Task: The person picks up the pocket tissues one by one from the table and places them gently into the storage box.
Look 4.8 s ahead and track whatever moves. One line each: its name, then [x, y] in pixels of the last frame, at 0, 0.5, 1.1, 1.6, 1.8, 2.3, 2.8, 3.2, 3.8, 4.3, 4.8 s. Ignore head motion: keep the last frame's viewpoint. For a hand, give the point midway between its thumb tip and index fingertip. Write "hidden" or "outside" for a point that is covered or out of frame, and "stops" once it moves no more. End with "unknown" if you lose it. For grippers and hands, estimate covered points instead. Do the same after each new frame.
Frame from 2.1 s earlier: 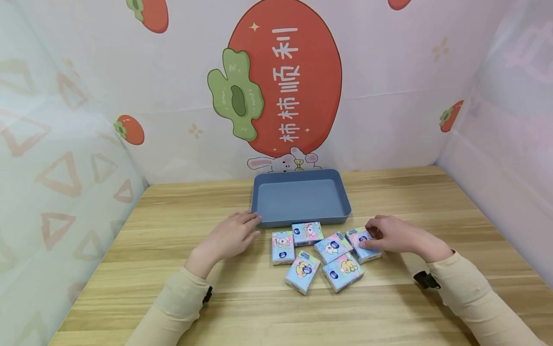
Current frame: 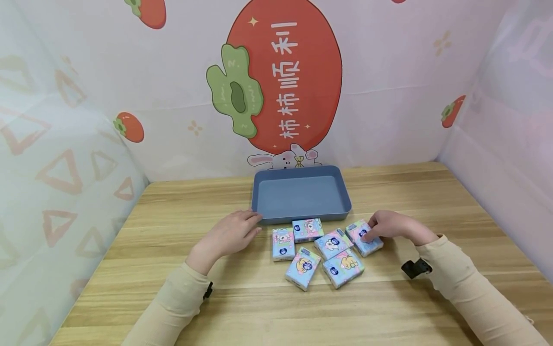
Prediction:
blue pocket tissue pack: [365, 237] [364, 234] [367, 224] [365, 210] [359, 204] [341, 194] [332, 188] [327, 185] [315, 181] [306, 181] [297, 180]
right hand: [364, 241] [364, 234] [366, 223] [364, 208] [359, 201] [342, 192] [334, 187] [328, 183] [317, 180] [307, 180] [299, 171]

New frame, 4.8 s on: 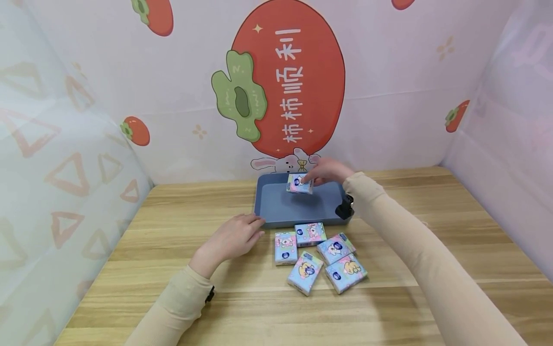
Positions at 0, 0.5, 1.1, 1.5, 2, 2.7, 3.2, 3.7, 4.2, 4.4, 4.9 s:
blue pocket tissue pack: [300, 184] [290, 185] [284, 185] [280, 186] [277, 185] [274, 186] stops
right hand: [301, 174] [292, 179] [287, 175] [282, 177] [283, 175] [281, 177] [279, 178] [279, 180] stops

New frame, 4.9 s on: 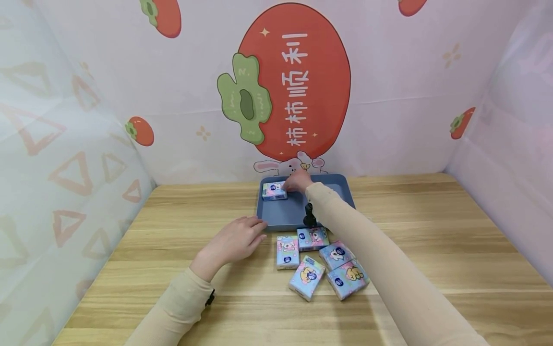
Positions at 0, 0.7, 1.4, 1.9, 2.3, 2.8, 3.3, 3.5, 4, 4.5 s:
right hand: [280, 186] [281, 186] [283, 176] [283, 176] [286, 183] [294, 186] [302, 194] [305, 198] [315, 208] [325, 222]

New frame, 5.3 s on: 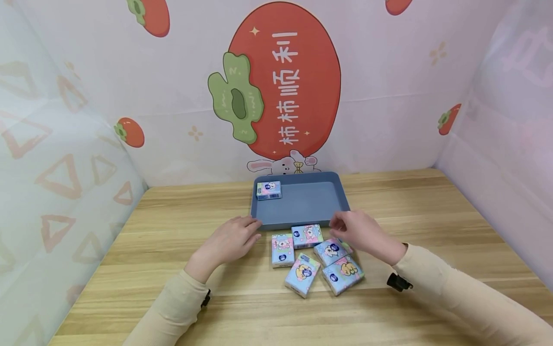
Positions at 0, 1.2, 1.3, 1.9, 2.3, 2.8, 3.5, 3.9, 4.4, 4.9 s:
blue pocket tissue pack: [333, 251] [332, 251] [332, 251] [332, 250] [333, 250] [334, 250] [334, 249] [335, 249] [335, 243] [332, 232]
right hand: [327, 233] [330, 246] [330, 247] [329, 246] [329, 246] [330, 246] [333, 242] [335, 240] [336, 234] [335, 223]

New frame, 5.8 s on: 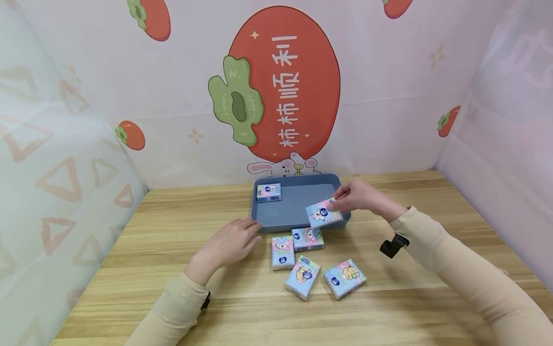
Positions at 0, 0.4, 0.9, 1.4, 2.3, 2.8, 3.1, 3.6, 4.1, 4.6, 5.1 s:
blue pocket tissue pack: [324, 213] [319, 208] [312, 200] [307, 194] [300, 188] [297, 188] stops
right hand: [328, 205] [322, 200] [316, 193] [309, 188] [303, 182] [300, 179] [298, 179] [299, 175] stops

